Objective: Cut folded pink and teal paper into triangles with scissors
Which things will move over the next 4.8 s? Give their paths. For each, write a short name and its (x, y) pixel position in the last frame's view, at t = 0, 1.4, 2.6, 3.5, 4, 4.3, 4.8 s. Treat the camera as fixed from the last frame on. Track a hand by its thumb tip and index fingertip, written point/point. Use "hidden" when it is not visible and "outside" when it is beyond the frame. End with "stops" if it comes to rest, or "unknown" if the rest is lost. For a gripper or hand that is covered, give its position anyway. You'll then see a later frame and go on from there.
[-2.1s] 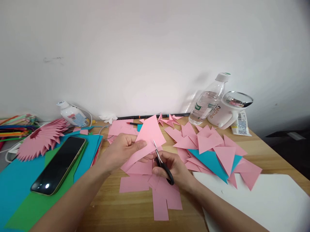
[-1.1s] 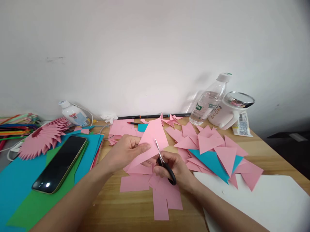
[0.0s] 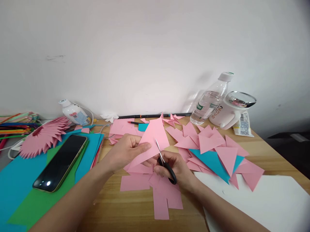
black-handled scissors: (164, 162) (164, 166) (164, 165) (166, 168) stops
folded pink paper triangle: (150, 142) (150, 152) (149, 153) (150, 162) (150, 164) stops
left hand: (154, 145)/(155, 156) (153, 145)/(136, 152) (153, 145)/(137, 154) (152, 144)/(138, 154) (153, 144)/(141, 155) (152, 145)/(139, 154) (153, 145)/(138, 153)
right hand: (154, 171)/(158, 169) (152, 178)/(155, 168) (152, 175)/(158, 169) (153, 183)/(155, 170) (153, 177)/(155, 166) (155, 174)/(154, 164) (157, 173)/(160, 169)

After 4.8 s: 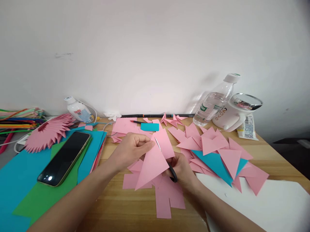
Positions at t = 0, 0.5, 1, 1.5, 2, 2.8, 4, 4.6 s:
black-handled scissors: (169, 167) (171, 171) (170, 170) (169, 168) (185, 151) (191, 207) outside outside
folded pink paper triangle: (153, 163) (154, 162) (155, 168) (155, 168) (134, 158) (189, 133) (208, 148) (208, 148)
folded pink paper triangle: hidden hidden hidden hidden (147, 163) (147, 163) (157, 155) (162, 153)
left hand: (156, 144)/(142, 151) (154, 140)/(142, 150) (155, 144)/(144, 155) (155, 144)/(144, 153) (139, 140)/(130, 143) (180, 129)/(185, 127) (162, 150)/(150, 149) (166, 146)/(160, 148)
right hand: (159, 172)/(162, 168) (163, 173)/(164, 170) (157, 172)/(156, 156) (157, 172)/(167, 166) (186, 152)/(175, 152) outside outside outside

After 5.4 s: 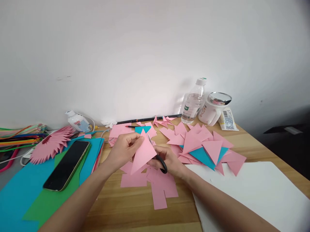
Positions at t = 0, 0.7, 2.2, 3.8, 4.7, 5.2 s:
black-handled scissors: (160, 161) (158, 160) (160, 160) (159, 154) (167, 144) (166, 143)
folded pink paper triangle: (144, 153) (145, 153) (145, 153) (179, 138) (178, 143) (178, 143)
left hand: (145, 138)/(138, 149) (147, 139)/(137, 149) (147, 137)/(139, 148) (170, 126)/(171, 131) (151, 162)/(155, 157) (115, 107)/(111, 112)
right hand: (149, 167)/(151, 163) (147, 166)/(149, 160) (148, 162)/(153, 162) (153, 148)/(152, 152) (163, 138)/(160, 142) (164, 138)/(160, 139)

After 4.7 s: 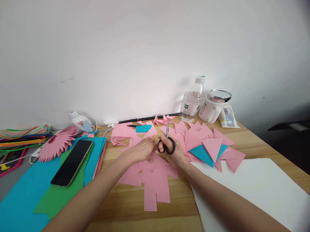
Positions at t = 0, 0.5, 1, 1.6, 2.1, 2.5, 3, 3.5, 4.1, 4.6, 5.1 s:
black-handled scissors: (167, 142) (166, 141) (159, 148) (168, 140) (172, 134) (152, 151) (154, 151) stops
large creased pink paper: hidden (115, 111) (127, 120) (137, 128) (140, 120) (136, 118) (137, 124) stops
left hand: (151, 160)/(155, 155) (115, 108)/(112, 112) unknown
right hand: (163, 136)/(160, 140) (163, 136)/(159, 137) (151, 150)/(150, 145) (160, 137)/(161, 133) (164, 134)/(168, 127) (145, 160)/(143, 152) (147, 157)/(144, 150) stops

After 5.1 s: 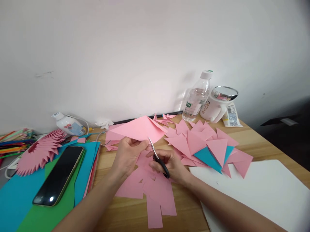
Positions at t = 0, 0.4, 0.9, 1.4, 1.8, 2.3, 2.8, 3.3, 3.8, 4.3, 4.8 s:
large creased pink paper: (139, 130) (138, 130) (144, 131) (143, 131) (143, 131) (143, 132) (149, 135) stops
left hand: (150, 142)/(149, 142) (146, 137)/(144, 143) (150, 140)/(149, 144) (149, 140)/(149, 146) (149, 140)/(148, 147) (145, 136)/(143, 137) (150, 139)/(150, 141) (150, 140)/(150, 142) (150, 141)/(150, 143) (150, 140)/(149, 147) (148, 139)/(147, 136)
right hand: (150, 166)/(146, 160) (149, 168)/(145, 161) (149, 169)/(146, 158) (149, 168)/(147, 161) (149, 167)/(148, 162) (149, 168)/(149, 164) (150, 171)/(155, 161) (149, 168)/(159, 162) (150, 168)/(156, 161) stops

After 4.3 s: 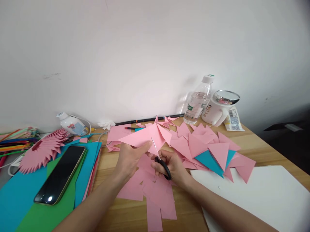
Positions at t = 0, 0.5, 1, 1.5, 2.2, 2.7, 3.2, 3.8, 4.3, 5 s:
left hand: (152, 142)/(150, 148) (149, 140)/(148, 137) (151, 143)/(150, 136) (151, 143)/(150, 137) (152, 143)/(151, 142) (152, 142)/(155, 143) (154, 145)/(155, 148) (152, 144)/(152, 146) stops
right hand: (150, 167)/(155, 164) (152, 173)/(155, 162) (152, 167)/(151, 153) (150, 165)/(150, 157) (152, 164)/(152, 162) (152, 164)/(155, 163) (151, 164)/(162, 162) (150, 164)/(160, 163) (151, 163)/(159, 169) (151, 164)/(159, 167)

